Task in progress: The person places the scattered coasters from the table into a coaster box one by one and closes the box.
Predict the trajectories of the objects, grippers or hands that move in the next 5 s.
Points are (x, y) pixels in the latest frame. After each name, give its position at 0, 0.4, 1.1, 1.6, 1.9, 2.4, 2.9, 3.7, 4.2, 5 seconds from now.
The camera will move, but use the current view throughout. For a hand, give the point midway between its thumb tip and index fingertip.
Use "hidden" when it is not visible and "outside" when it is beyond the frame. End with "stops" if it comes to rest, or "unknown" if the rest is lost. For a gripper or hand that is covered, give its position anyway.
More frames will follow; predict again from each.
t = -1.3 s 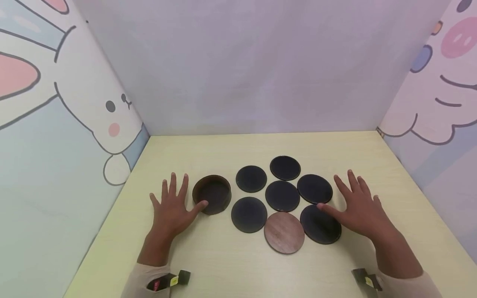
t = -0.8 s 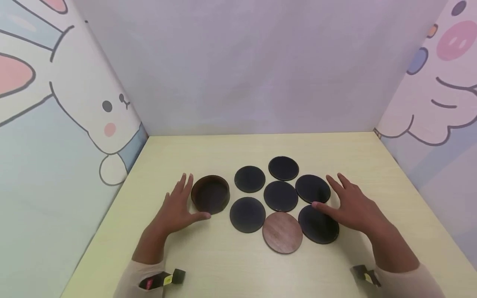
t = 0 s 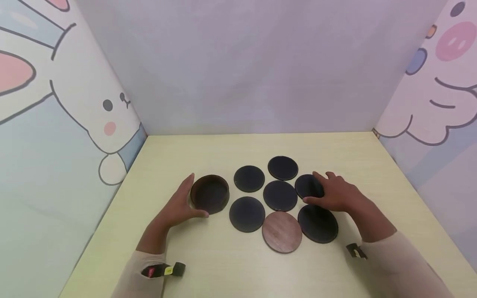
black round coaster: (312, 188) (312, 188) (311, 188) (311, 188) (311, 188) (311, 188) (311, 187) (310, 186) (310, 182) (301, 176)
right hand: (312, 189) (308, 190) (306, 193) (305, 192) (305, 191) (305, 191) (305, 190) (306, 188) (306, 182) (295, 176)

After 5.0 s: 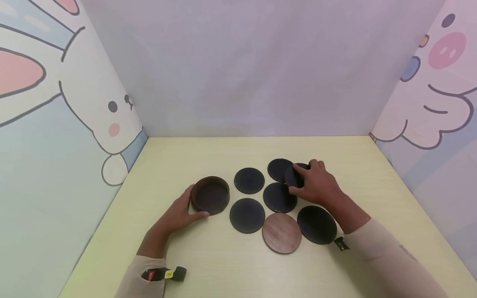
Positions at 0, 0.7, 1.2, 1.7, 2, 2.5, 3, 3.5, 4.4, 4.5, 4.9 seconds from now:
black round coaster: (301, 177) (284, 177) (263, 180) (240, 180) (230, 181) (217, 186) (210, 192) (208, 194) stops
right hand: (295, 177) (278, 177) (256, 182) (233, 184) (222, 185) (209, 189) (203, 196) (200, 196) (209, 191) (211, 191) (226, 190)

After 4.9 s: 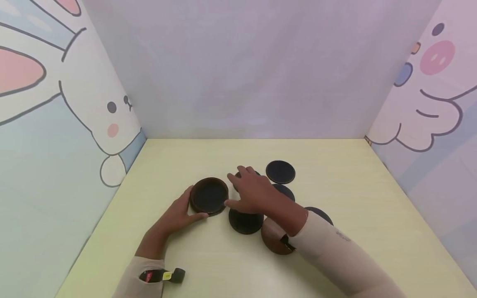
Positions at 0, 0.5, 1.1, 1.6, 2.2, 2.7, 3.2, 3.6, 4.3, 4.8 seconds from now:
right hand: (226, 191) (249, 191) (275, 198) (295, 211) (311, 227) (314, 233) (310, 234) (312, 232) (313, 231) (312, 225)

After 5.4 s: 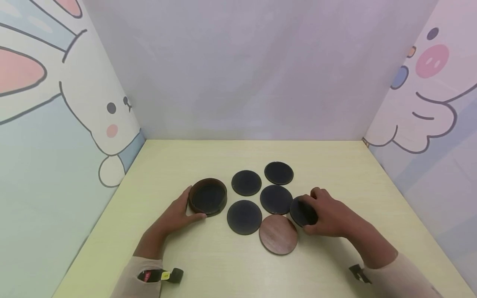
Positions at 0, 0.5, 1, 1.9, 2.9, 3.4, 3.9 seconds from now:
black round coaster: (309, 214) (296, 207) (283, 201) (259, 192) (226, 185) (213, 192) (208, 195)
right hand: (304, 217) (291, 211) (279, 205) (254, 196) (218, 190) (205, 195) (200, 198)

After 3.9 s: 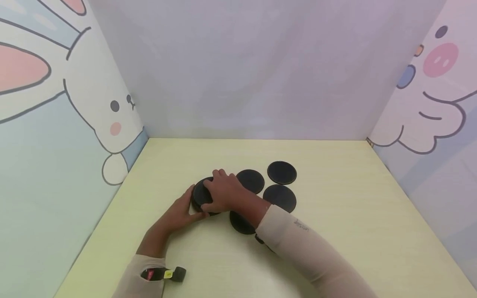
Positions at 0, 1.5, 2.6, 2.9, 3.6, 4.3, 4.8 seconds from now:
right hand: (203, 197) (212, 186) (251, 162) (261, 166) (272, 169) stops

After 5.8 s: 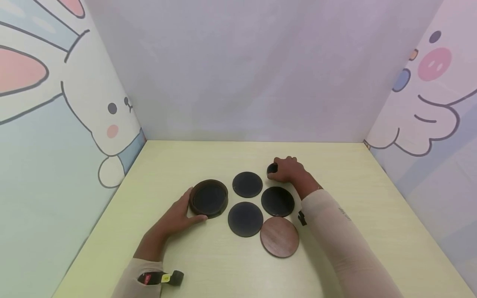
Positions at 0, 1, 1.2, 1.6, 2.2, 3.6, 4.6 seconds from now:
black round coaster: (281, 171) (271, 169) (265, 168) (253, 168) (240, 172) (210, 193) (207, 197)
right hand: (273, 169) (264, 170) (258, 169) (245, 171) (231, 176) (200, 195) (202, 194)

